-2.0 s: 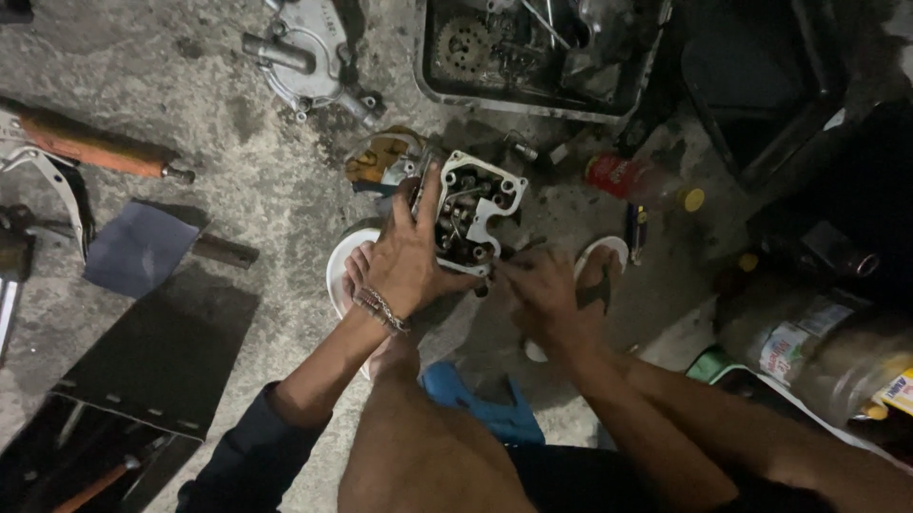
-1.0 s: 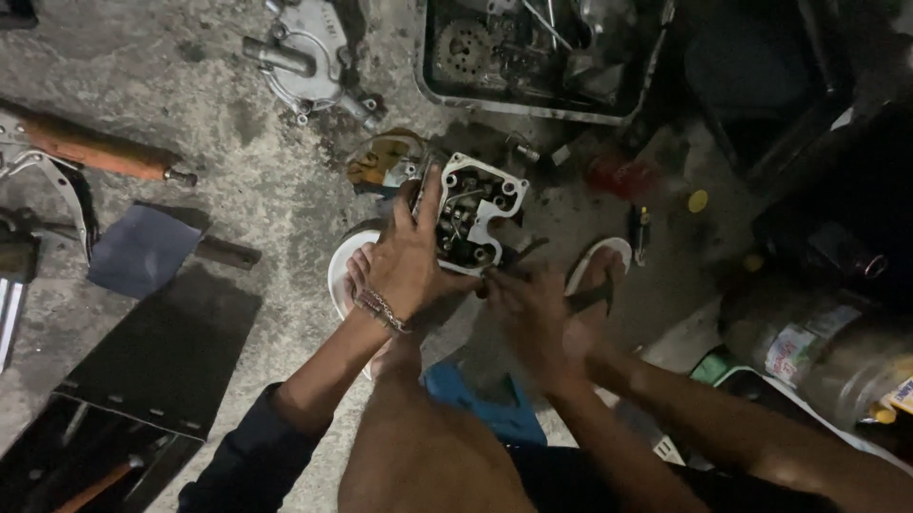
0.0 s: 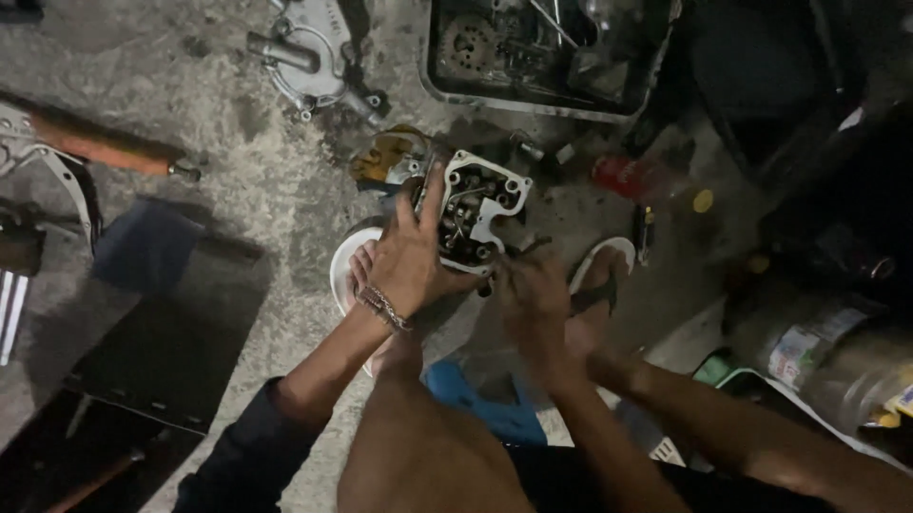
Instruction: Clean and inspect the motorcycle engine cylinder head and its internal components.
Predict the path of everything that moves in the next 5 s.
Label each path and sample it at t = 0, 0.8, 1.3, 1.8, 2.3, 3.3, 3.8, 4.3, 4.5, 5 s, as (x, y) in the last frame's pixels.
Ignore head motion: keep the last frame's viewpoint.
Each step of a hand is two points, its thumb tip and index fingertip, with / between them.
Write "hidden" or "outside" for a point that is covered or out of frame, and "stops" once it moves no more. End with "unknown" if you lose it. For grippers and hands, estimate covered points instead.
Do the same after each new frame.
small dark folded sandpaper piece: (511, 258) (566, 222) (516, 255) (494, 263) (479, 242) (525, 189) (539, 203) (491, 270) (491, 277) (479, 276)
left hand: (483, 282)/(433, 167) (486, 285)/(436, 166) (482, 281)/(435, 168) (476, 278)/(439, 169) (493, 248)/(493, 214) (488, 286)/(385, 206) (462, 287)/(418, 180) (461, 297)/(414, 198) stops
right hand: (500, 264)/(502, 260) (559, 221)/(563, 211) (503, 256)/(519, 246) (478, 263)/(488, 256) (505, 241)/(499, 221) (514, 178)/(514, 165) (536, 203)/(531, 190) (493, 292)/(488, 246) (477, 282)/(473, 269) (455, 277)/(469, 273)

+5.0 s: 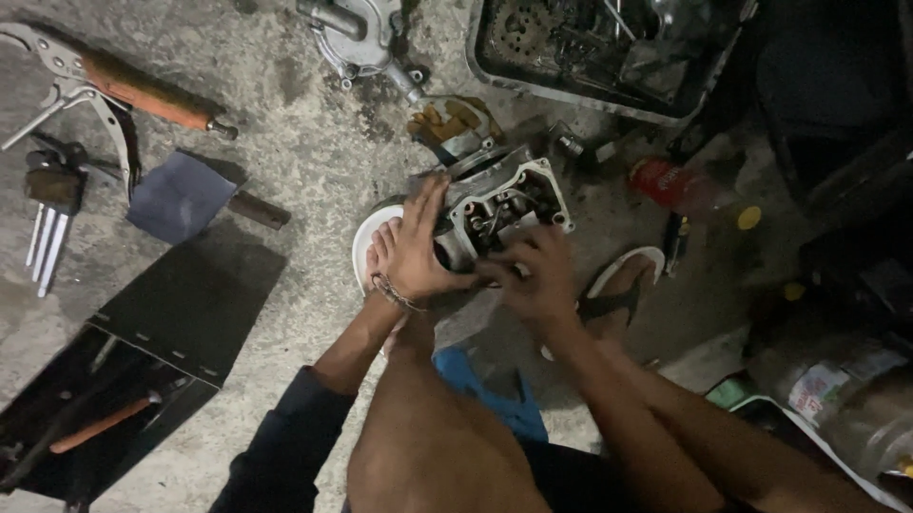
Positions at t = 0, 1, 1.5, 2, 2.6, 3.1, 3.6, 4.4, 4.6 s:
small dark folded sandpaper piece: (502, 266) (490, 261) (496, 271) (512, 272) (512, 271) (528, 265) (523, 267) (530, 269) (522, 271)
right hand: (478, 265)/(493, 262) (469, 248)/(492, 253) (467, 259)/(487, 254) (503, 278)/(496, 263) (487, 276)/(505, 262) (513, 290)/(526, 288) (507, 265)/(516, 256) (519, 272)/(530, 261) (508, 271)/(517, 257)

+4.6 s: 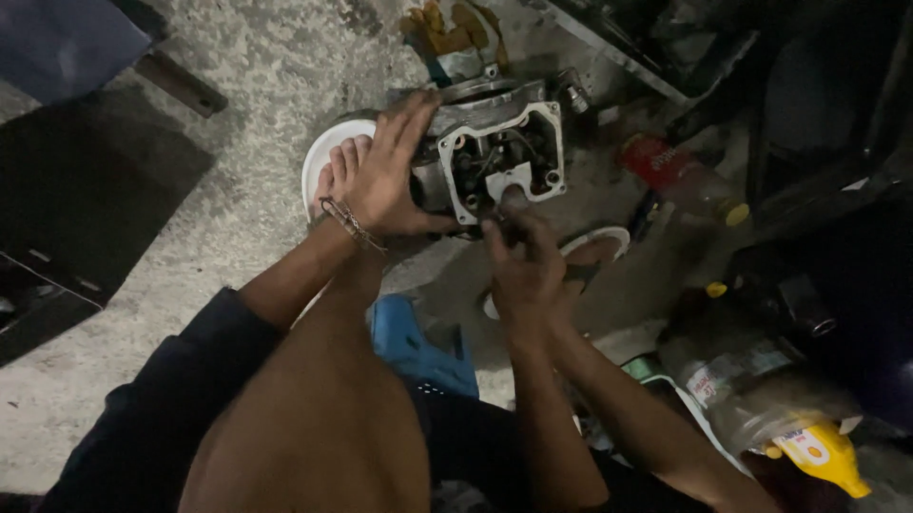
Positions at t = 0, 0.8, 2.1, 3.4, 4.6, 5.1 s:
small dark folded sandpaper piece: (506, 228) (506, 231) (515, 223) (478, 216) (576, 146) (496, 184)
right hand: (490, 225)/(503, 211) (481, 225)/(489, 236) (509, 254)/(491, 220) (455, 196)/(479, 195) (555, 128)/(566, 122) (469, 169)/(476, 156)

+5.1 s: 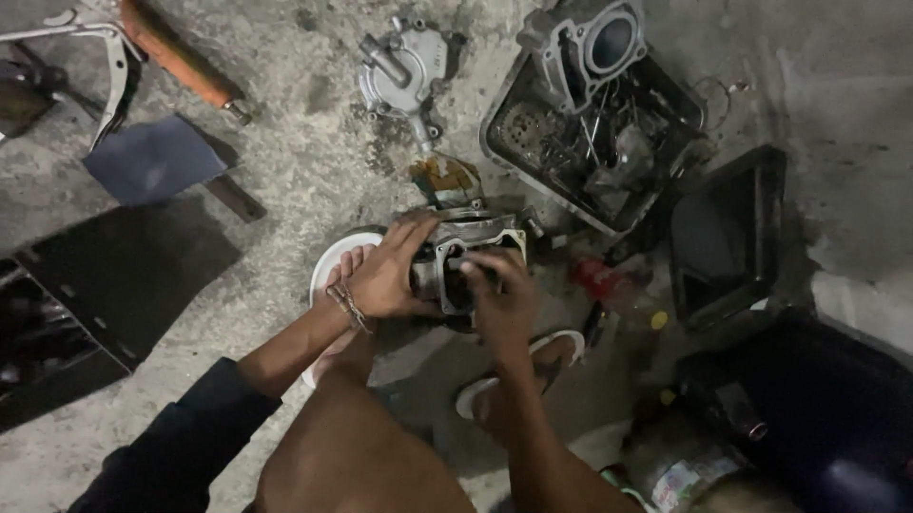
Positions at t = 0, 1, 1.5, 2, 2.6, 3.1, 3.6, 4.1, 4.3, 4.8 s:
small dark folded sandpaper piece: (484, 275) (462, 294) (463, 255) (455, 268) (457, 258) (450, 261) (450, 270) (460, 266) (459, 257) (464, 251)
left hand: (444, 315)/(440, 220) (446, 298)/(443, 208) (438, 300)/(436, 212) (442, 296)/(440, 209) stops
right hand: (465, 263)/(469, 254) (447, 280)/(473, 291) (439, 245)/(483, 243) (436, 251)/(455, 255) (450, 246)/(456, 238) (446, 253)/(444, 244) (438, 263)/(443, 252) (444, 259)/(454, 247) (452, 247)/(452, 235) (468, 236)/(467, 235)

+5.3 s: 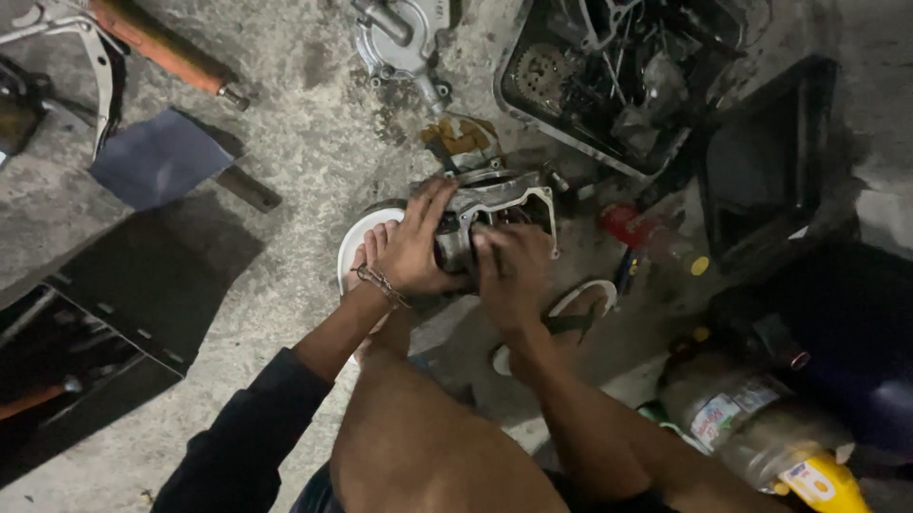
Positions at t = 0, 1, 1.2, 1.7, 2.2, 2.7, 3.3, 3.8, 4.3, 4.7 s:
small dark folded sandpaper piece: (489, 247) (518, 233) (487, 228) (502, 226) (536, 218) (510, 231) (511, 228) (547, 214) (568, 219) (572, 197)
right hand: (480, 237)/(483, 228) (539, 229)/(515, 210) (491, 220)/(479, 210) (508, 219)/(494, 208) (560, 212)/(531, 202) (534, 217)/(510, 214) (539, 221)/(504, 210) (572, 217)/(559, 195) (546, 202)/(593, 191) (580, 188)/(590, 184)

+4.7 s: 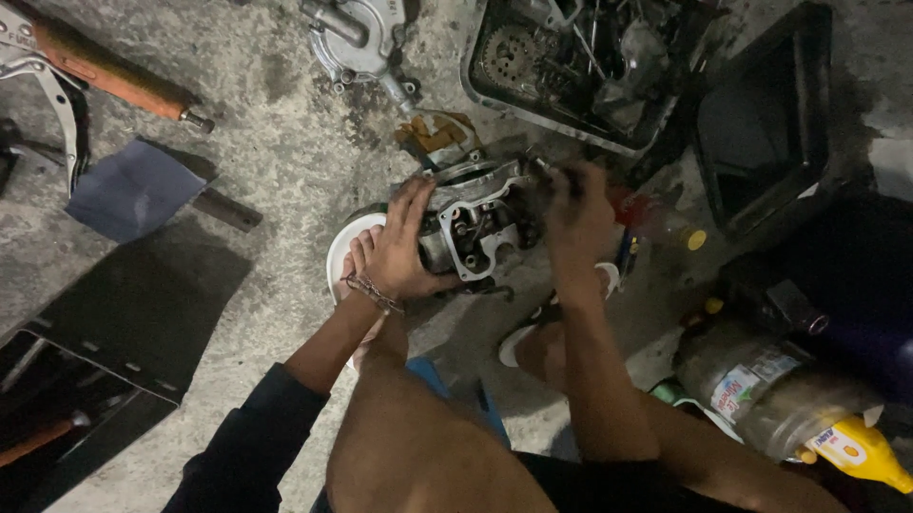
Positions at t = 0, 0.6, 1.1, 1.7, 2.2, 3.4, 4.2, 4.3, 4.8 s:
small dark folded sandpaper piece: (552, 185) (557, 191) (542, 202) (538, 208) (538, 206) (589, 201) (553, 215) stops
right hand: (559, 175)/(569, 170) (551, 177)/(561, 175) (531, 198)/(537, 185) (534, 205)/(540, 192) (537, 211)/(538, 194) (575, 188)/(573, 187) (543, 210)/(550, 211) (540, 199)/(545, 201) (543, 210)/(550, 211)

